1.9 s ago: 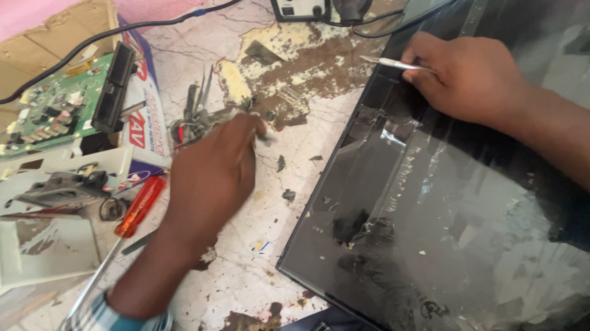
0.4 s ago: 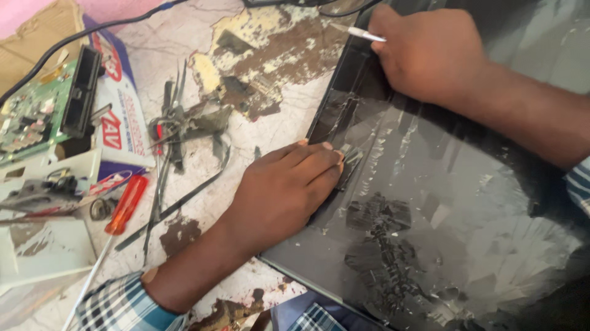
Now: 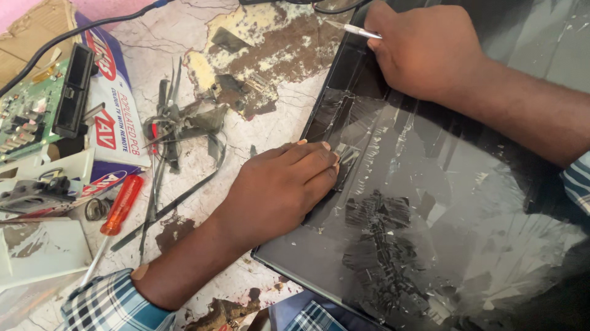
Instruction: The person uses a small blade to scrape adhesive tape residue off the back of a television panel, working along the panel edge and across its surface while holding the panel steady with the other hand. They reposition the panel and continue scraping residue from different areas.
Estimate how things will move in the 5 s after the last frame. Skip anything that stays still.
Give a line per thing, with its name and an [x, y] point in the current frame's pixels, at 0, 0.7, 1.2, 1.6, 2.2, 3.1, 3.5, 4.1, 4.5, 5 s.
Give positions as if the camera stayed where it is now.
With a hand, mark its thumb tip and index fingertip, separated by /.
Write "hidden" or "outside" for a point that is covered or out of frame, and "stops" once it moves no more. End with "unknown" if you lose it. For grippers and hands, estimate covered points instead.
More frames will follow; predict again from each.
metal scalpel: [361, 31] [363, 33] [357, 43] [362, 39] [364, 39] [364, 39] [364, 39] [370, 36] [364, 35] [362, 37]
left hand: [322, 189]/[332, 170] [355, 214]/[343, 149] [343, 169]/[347, 151] [335, 180]/[342, 164] [334, 183]/[337, 174] [330, 190]/[332, 184] [324, 202]/[328, 194] [182, 263]/[180, 246] [167, 188]/[169, 165] [198, 198]/[193, 167]
right hand: [371, 43]/[382, 27] [369, 44]/[376, 26] [373, 55]/[377, 45] [374, 52]/[375, 36] [375, 52]/[382, 36] unknown

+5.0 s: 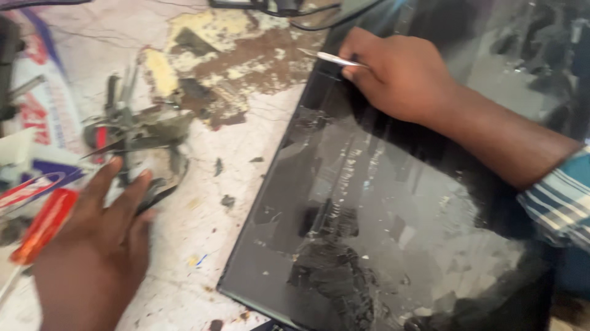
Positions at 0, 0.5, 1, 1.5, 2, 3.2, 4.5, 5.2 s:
metal scalpel: [336, 59] [335, 56] [345, 41] [345, 30] hidden [408, 128] [393, 139] [396, 140]
black television panel: [419, 161] [420, 153] [425, 153] [412, 139] [409, 170] [426, 95] [418, 104] [417, 106]
left hand: [147, 217]/[142, 182] [231, 270]/[240, 231] [255, 279]/[268, 221] [292, 218]/[287, 157] [288, 200]/[274, 153] [298, 206]/[294, 136] [295, 203]/[293, 139] [292, 202]/[294, 141]
right hand: [350, 70]/[350, 52] [352, 69]/[353, 55] [358, 52]/[358, 41] [355, 42]/[353, 22] [390, 73]/[394, 64] [435, 141]/[413, 124] [424, 149]/[402, 137] [423, 153]/[400, 138]

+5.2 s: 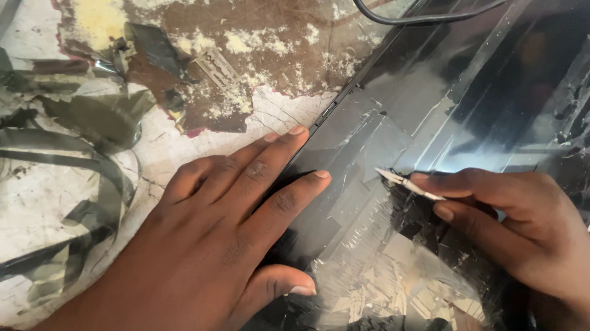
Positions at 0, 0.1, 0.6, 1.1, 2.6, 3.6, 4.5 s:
metal scalpel: [412, 187] [413, 184] [406, 163] [419, 131] [403, 127] [397, 127] [403, 134]
black television panel: [447, 156] [449, 155] [444, 151] [449, 161] [456, 179] [451, 191] [444, 190]
left hand: [309, 284]/[311, 179] [310, 283]/[310, 177] [311, 284]/[310, 178] [314, 285]/[311, 176] [309, 284]/[315, 178] [313, 300]/[322, 193] [306, 325]/[316, 187]
right hand: [441, 212]/[416, 185] [440, 206]/[415, 179] [427, 193]/[416, 159] [442, 160]/[433, 132] [428, 150]/[420, 135] [424, 150]/[418, 136] [431, 159]/[422, 141]

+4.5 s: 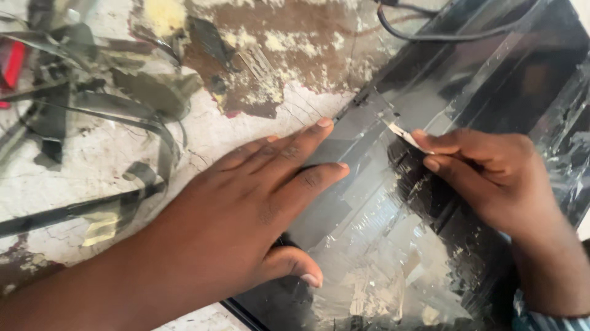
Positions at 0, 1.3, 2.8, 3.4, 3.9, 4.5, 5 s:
metal scalpel: [407, 137] [402, 136] [396, 146] [391, 145] [391, 149] [388, 154] [379, 152]
black television panel: [442, 175] [433, 170] [441, 170] [441, 173] [445, 173] [444, 166] [444, 162]
left hand: [316, 287]/[332, 168] [319, 294]/[334, 167] [316, 298]/[324, 181] [313, 295]/[318, 185] [314, 295]/[320, 185] [309, 290]/[314, 184] [311, 285]/[315, 181]
right hand: [431, 160]/[424, 144] [428, 160]/[418, 142] [419, 172]/[409, 148] [418, 175]/[409, 147] [416, 174]/[406, 150] [412, 177]/[404, 153] [396, 178]/[390, 153]

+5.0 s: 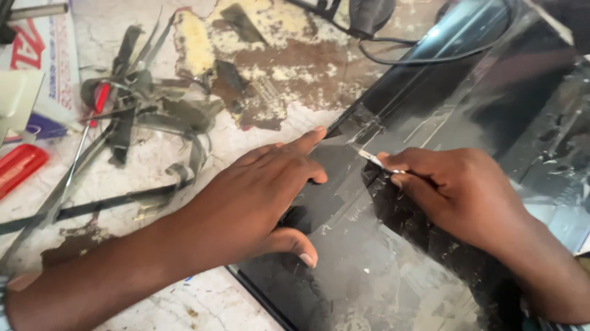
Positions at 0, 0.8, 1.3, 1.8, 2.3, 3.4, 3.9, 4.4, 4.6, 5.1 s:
metal scalpel: [374, 160] [360, 155] [392, 152] [369, 146] [378, 163] [373, 168] [370, 169] [386, 174] [377, 171] [378, 172]
black television panel: [442, 170] [446, 177] [448, 177] [452, 182] [416, 190] stops
left hand: [311, 268]/[312, 179] [309, 268]/[316, 182] [309, 266]/[316, 172] [323, 210]/[318, 148] [345, 157]/[354, 132] [355, 147]/[358, 139] [351, 151]/[359, 139] [362, 151]/[364, 144] [358, 151]/[368, 138] [367, 157]/[360, 143]
right hand: [391, 182]/[384, 160] [379, 177]/[372, 155] [407, 173]/[399, 147] [388, 167]/[377, 141] [395, 180]/[381, 152] [386, 188]/[376, 161] [380, 189]/[375, 164] [398, 193]/[390, 171] [391, 190]/[381, 163] [390, 189]/[383, 165]

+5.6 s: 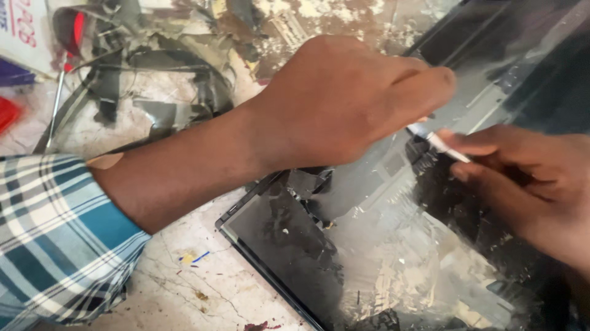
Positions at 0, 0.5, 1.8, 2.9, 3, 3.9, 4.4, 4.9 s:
metal scalpel: [441, 144] [442, 141] [442, 139] [346, 153] [351, 161] [350, 165] [344, 171] [345, 152]
left hand: [418, 110]/[426, 93] [428, 110]/[434, 94] [429, 116]/[424, 95] [326, 156]/[345, 146] [321, 154]/[347, 144] [327, 156]/[352, 143] [329, 161]/[350, 148] [337, 158]/[360, 144]
right hand: [453, 164]/[440, 140] [459, 166]/[445, 138] [463, 162]/[449, 134] [384, 199]/[362, 163] [382, 201]/[358, 168] [384, 206]/[363, 173] [382, 214]/[359, 180] [385, 197]/[360, 162]

